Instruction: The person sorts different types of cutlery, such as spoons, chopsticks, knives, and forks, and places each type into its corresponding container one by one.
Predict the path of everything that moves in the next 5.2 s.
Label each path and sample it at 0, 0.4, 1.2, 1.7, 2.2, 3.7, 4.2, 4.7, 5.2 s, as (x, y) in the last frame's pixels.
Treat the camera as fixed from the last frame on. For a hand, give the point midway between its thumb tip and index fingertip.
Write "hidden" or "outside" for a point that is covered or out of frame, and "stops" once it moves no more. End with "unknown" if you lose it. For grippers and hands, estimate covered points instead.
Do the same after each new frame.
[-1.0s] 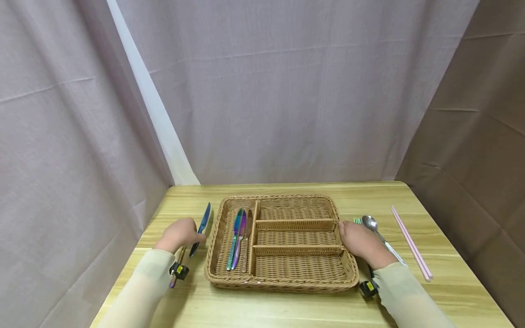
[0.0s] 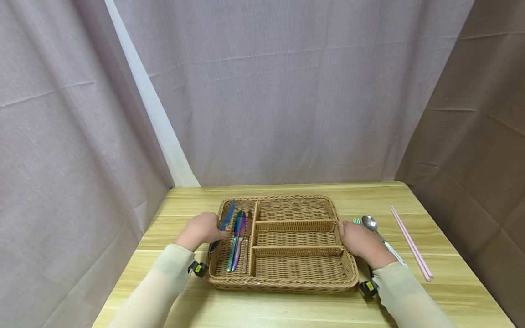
blue table knife: (223, 227) (227, 232) (234, 236) (238, 239) stops
left hand: (230, 234) (233, 237) (242, 241) (247, 244) (248, 247) (248, 248) (243, 238) (220, 228) (201, 249)

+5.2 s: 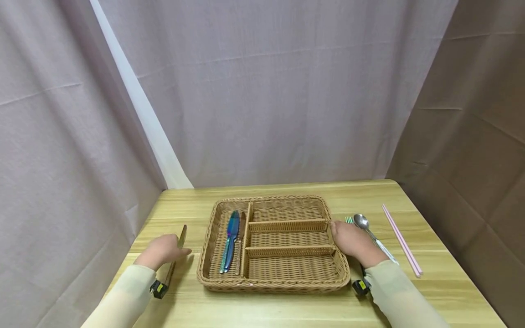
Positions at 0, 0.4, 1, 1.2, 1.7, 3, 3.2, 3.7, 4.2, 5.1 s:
gold iridescent table knife: (176, 255) (176, 255) (176, 255) (176, 256) (177, 256) (200, 231) (206, 229) (216, 231) (221, 234) (225, 237)
left hand: (194, 252) (188, 259) (183, 262) (184, 262) (187, 261) (210, 234) (214, 232) (224, 233) (230, 236) (233, 239)

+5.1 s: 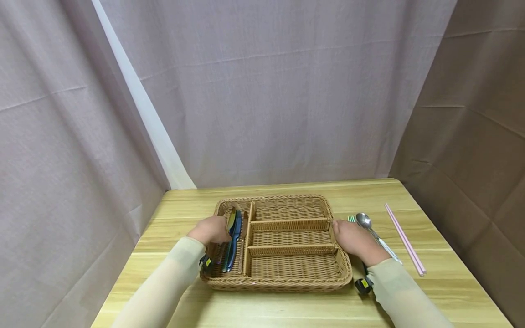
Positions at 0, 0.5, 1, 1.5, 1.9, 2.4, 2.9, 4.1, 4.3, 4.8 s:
left hand: (235, 238) (235, 241) (237, 242) (237, 243) (237, 244) (237, 244) (238, 244) (222, 227) (226, 227) (225, 223)
right hand: (340, 223) (341, 223) (341, 223) (341, 223) (341, 224) (341, 223) (341, 223) (341, 222) (341, 223) (365, 230)

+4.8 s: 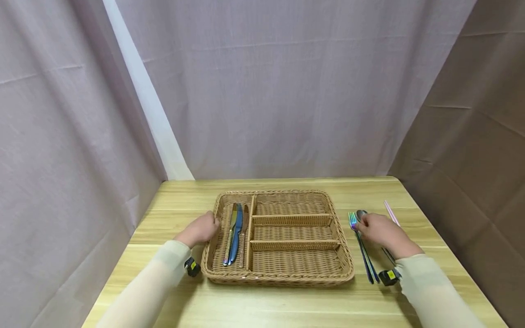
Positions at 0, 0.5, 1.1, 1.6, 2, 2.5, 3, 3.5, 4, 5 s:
rainbow iridescent fork: (363, 244) (362, 245) (362, 244) (363, 244) (365, 237) (363, 221) (345, 214) (315, 223) (295, 250) (294, 268)
right hand: (367, 227) (371, 241) (372, 242) (373, 240) (374, 231) (369, 217) (347, 208) (323, 223) (304, 248) (301, 263)

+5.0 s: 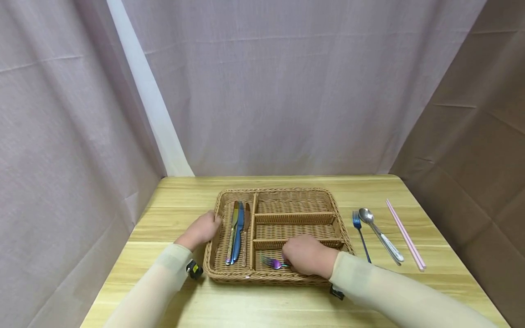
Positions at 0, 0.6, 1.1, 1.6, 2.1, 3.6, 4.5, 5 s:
blue fork: (363, 243) (363, 243) (363, 243) (363, 243) (363, 243) (364, 243) (370, 231) (362, 227)
right hand: (304, 262) (305, 261) (306, 258) (331, 230) (363, 223) (374, 243) (376, 228) (365, 223)

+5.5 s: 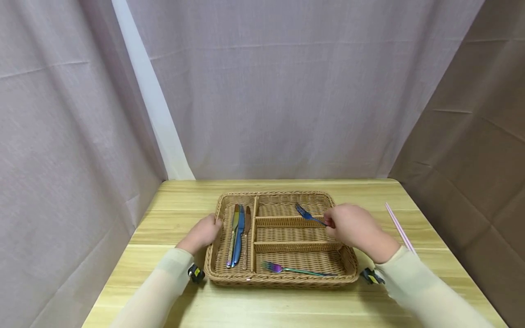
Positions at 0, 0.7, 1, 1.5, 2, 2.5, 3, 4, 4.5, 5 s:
blue fork: (332, 227) (310, 250) (307, 255) (303, 261) stops
right hand: (339, 228) (323, 249) (319, 253) (313, 261) (311, 261) (310, 262) (310, 263) (323, 232) (340, 223) (358, 218)

